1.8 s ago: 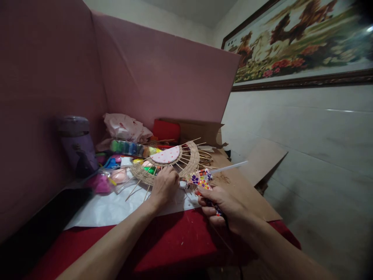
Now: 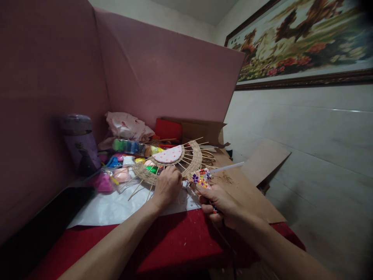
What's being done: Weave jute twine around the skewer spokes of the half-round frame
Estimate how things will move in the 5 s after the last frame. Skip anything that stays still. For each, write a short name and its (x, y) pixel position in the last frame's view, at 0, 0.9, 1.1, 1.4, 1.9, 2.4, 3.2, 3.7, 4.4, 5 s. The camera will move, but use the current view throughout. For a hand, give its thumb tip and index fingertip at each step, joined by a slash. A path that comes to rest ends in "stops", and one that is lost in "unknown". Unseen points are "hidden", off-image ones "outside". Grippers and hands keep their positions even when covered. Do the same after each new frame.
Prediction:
floral hot glue gun: (202, 180) (204, 181) (204, 181) (204, 181) (204, 181) (205, 180) (210, 172) (220, 172) (230, 172) (230, 172)
right hand: (195, 186)/(201, 194) (197, 188)/(203, 195) (197, 188)/(203, 195) (196, 187)/(202, 195) (196, 188)/(203, 195) (198, 187)/(205, 195) (206, 178)/(211, 190) unknown

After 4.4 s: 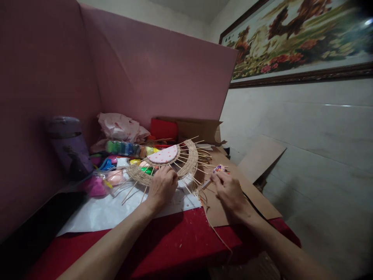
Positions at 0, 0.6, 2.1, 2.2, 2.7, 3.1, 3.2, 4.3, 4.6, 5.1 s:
left hand: (174, 176)/(176, 180) (176, 176)/(177, 180) (181, 184)/(183, 179) (182, 185)/(183, 180) (174, 181)/(179, 180) (176, 185)/(182, 183) (177, 185)/(182, 183) (166, 169)/(169, 166) (166, 168)/(166, 177) (177, 179)/(178, 179)
right hand: (212, 175)/(211, 181) (185, 169)/(182, 173) (185, 172)/(181, 177) stops

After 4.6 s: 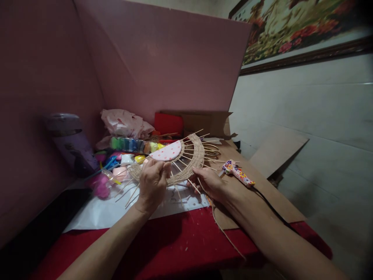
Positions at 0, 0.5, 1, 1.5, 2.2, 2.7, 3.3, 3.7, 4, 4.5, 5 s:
left hand: (169, 165)/(169, 175) (182, 176)/(183, 176) (179, 174)/(180, 175) (149, 156)/(150, 167) (169, 174)/(166, 181) (171, 188)/(173, 189) (172, 187)/(172, 189) (171, 186)/(171, 189) (169, 183)/(169, 185) (164, 187)/(162, 190) (164, 187)/(161, 191)
right hand: (191, 168)/(188, 176) (191, 168)/(187, 176) (191, 174)/(189, 178) (190, 172)/(188, 177) (189, 174)/(190, 179) (192, 175)/(199, 184) (181, 191)/(177, 188) (177, 189)/(178, 188) stops

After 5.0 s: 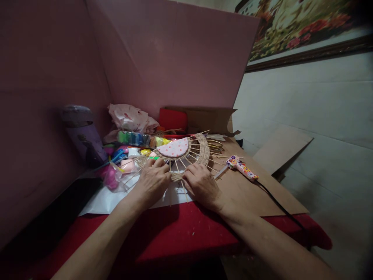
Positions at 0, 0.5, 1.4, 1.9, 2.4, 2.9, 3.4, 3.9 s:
floral hot glue gun: (239, 164) (239, 164) (239, 164) (239, 164) (236, 163) (254, 156) (252, 155) (243, 156)
left hand: (171, 177)/(167, 181) (175, 179)/(173, 182) (180, 177)/(177, 180) (176, 174)/(177, 177) stops
right hand: (183, 178)/(185, 179) (183, 179)/(185, 180) (185, 178)/(185, 179) (235, 152)/(231, 154) (236, 165)/(236, 161) (254, 159)/(252, 163) (252, 155)/(253, 161) (247, 160)/(244, 157)

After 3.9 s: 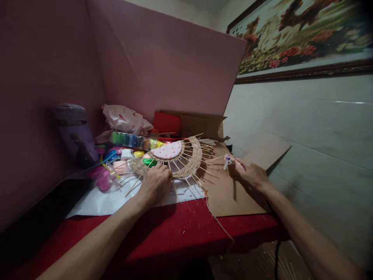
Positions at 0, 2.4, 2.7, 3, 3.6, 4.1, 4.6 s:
floral hot glue gun: (231, 161) hidden (283, 157) (277, 161) (204, 193) (197, 201) (190, 200)
half-round skewer frame woven with jute twine: (170, 157) (166, 159) (162, 161) (168, 174) (168, 174) (165, 171) (165, 171)
left hand: (170, 177)/(170, 180) (224, 157)/(222, 156) (225, 149)/(223, 150) (202, 149)/(198, 151) (169, 191)/(169, 193) (168, 193)/(165, 197) (169, 193)/(166, 196)

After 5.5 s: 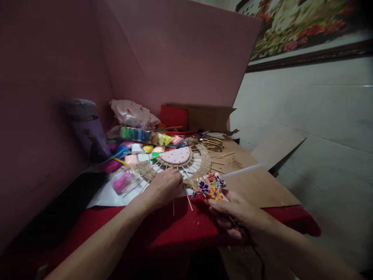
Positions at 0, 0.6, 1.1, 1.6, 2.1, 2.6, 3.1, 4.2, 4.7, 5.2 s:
floral hot glue gun: (212, 188) (209, 185) (205, 181) (204, 181) (204, 181) (205, 181) (205, 183) (205, 183) (208, 180) (249, 154)
right hand: (207, 200)/(215, 206) (205, 199)/(212, 197) (202, 196)/(208, 194) (201, 194)/(206, 192) (202, 195)/(207, 193) (203, 196)/(208, 195) (203, 196)/(209, 197) (202, 196)/(208, 196) (203, 193)/(210, 193) (245, 161)/(248, 161)

